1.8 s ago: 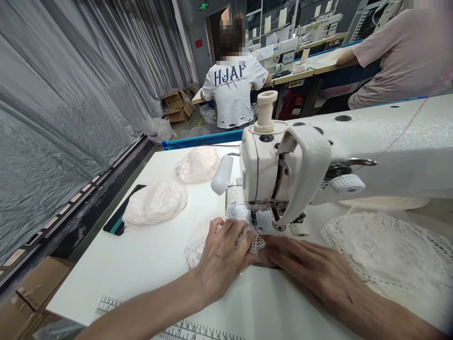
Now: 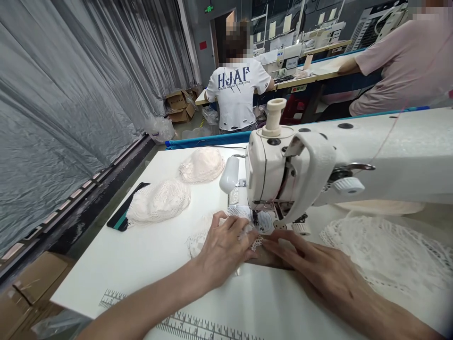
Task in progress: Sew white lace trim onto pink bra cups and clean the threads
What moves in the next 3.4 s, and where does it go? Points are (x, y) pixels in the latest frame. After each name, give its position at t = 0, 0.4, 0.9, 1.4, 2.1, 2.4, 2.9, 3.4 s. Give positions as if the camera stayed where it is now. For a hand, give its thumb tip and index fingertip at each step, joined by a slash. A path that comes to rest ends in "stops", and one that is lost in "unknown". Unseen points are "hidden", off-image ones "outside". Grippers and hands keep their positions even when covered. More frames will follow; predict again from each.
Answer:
white lace bra cup piece: (224, 240) (225, 229) (224, 213) (226, 210) (224, 210) (224, 212) (219, 212) (219, 212)
left hand: (257, 249)/(258, 232) (262, 241)/(249, 234) (256, 229)/(244, 230) (252, 233)/(261, 233) (251, 231)/(256, 235) (250, 234)/(255, 238) (249, 235)/(248, 243) (246, 234)/(250, 241)
right hand: (299, 255)/(264, 241) (289, 254)/(263, 240) (288, 253)/(261, 234) (291, 253)/(264, 242) (292, 253)/(264, 240) (289, 257)/(264, 248) (291, 258)/(263, 245) (288, 254)/(261, 243)

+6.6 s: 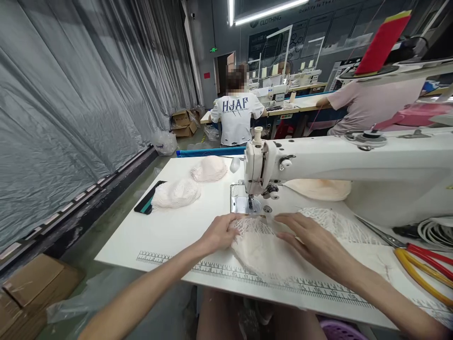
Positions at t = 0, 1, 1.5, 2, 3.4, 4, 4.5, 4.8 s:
white lace bra cup piece: (263, 247) (280, 311) (285, 301) (266, 240) (258, 215) stops
left hand: (241, 229)/(248, 219) (279, 323)/(268, 304) (256, 239)/(255, 254) (251, 220)/(250, 220) (247, 207)/(246, 210) (239, 216)/(246, 224) (244, 222)/(248, 228) (246, 222)/(246, 232)
right hand: (280, 231)/(275, 221) (271, 284)/(286, 294) (273, 242)/(281, 254) (266, 211)/(265, 218) (263, 219)/(256, 208) (270, 221)/(260, 222) (265, 225)/(258, 227) (267, 228)/(258, 232)

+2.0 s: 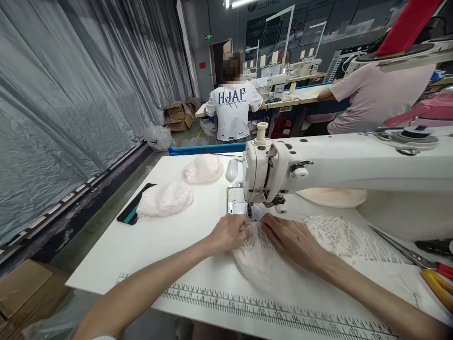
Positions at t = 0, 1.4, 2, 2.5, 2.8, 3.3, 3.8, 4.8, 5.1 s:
white lace bra cup piece: (268, 257) (257, 225) (257, 223) (257, 227) (257, 226) (257, 225) (257, 226) (257, 220) (256, 215)
left hand: (249, 232)/(249, 231) (245, 215)/(244, 218) (236, 228)/(244, 238) (242, 235)/(246, 242) (244, 236)/(244, 248) (241, 236)/(243, 249) (241, 239)/(244, 250) (244, 232)/(251, 229) (246, 223)/(250, 219)
right hand: (267, 222)/(266, 229) (264, 233)/(256, 217) (273, 236)/(260, 237) (266, 242)/(259, 242) (269, 245)/(258, 249) (270, 247)/(258, 252) (269, 248)/(255, 252) (262, 245)/(258, 223) (261, 237)/(255, 213)

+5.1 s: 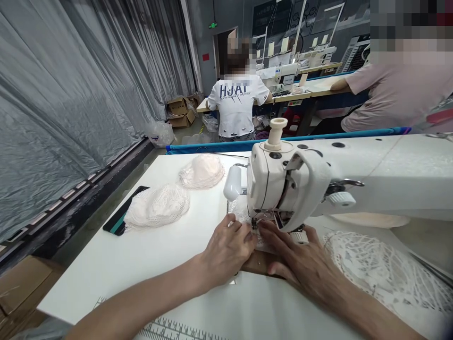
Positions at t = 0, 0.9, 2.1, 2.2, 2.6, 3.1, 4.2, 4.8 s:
white lace bra cup piece: (260, 232) (259, 230) (247, 236) (240, 256) (220, 328) (216, 298) (220, 297) (220, 298)
left hand: (248, 242)/(254, 237) (242, 246)/(247, 248) (227, 256)/(235, 266) (218, 294)/(228, 300) (235, 278)/(259, 276) (239, 253)/(246, 239) (243, 253)/(247, 238) (246, 254)/(247, 237)
right hand: (266, 264)/(259, 230) (268, 272)/(261, 255) (258, 272)/(258, 249) (268, 275)/(257, 269) (275, 311)/(253, 308) (280, 295)/(263, 293) (278, 289)/(263, 286) (277, 285)/(267, 290)

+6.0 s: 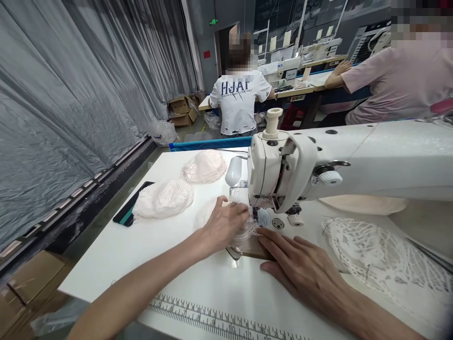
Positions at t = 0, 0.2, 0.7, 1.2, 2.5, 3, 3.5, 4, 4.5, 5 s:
white lace bra cup piece: (228, 224) (229, 214) (227, 209) (226, 208) (222, 222) outside outside outside outside outside
left hand: (241, 220)/(249, 220) (240, 214)/(247, 219) (242, 216)/(253, 217) (247, 235)/(256, 235) (200, 247)/(210, 254) outside unknown
right hand: (265, 256)/(258, 239) (265, 253)/(258, 235) (265, 252)/(258, 232) (267, 257)/(260, 234) (244, 269)/(231, 250) outside unknown

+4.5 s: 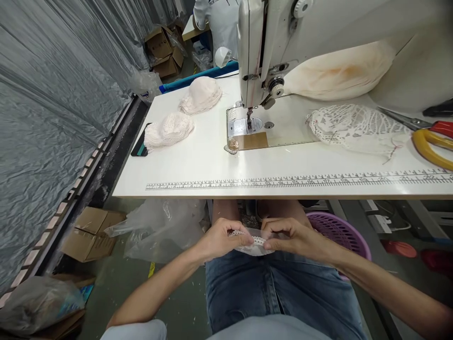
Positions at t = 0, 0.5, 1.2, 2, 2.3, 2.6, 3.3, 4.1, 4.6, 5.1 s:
white lace bra cup piece: (253, 243) (252, 242) (256, 240) (252, 240) (255, 242) (254, 240) (252, 245) (242, 250) (242, 252) (281, 140)
left hand: (257, 238)/(253, 245) (256, 250)/(253, 243) (255, 244)/(248, 242) (249, 249)/(245, 245) (261, 254)/(256, 244) (259, 248)/(253, 245) (247, 254)/(242, 251) (240, 257)/(237, 254) (235, 260)/(232, 257) (270, 152)/(265, 153)
right hand: (263, 245)/(267, 250) (262, 240)/(267, 248) (266, 243)/(273, 250) (263, 244)/(270, 251) (260, 244)/(266, 251) (262, 253)/(267, 252) (264, 248)/(265, 255) (253, 257)/(257, 259) (253, 255)/(260, 262) (307, 135)/(310, 148)

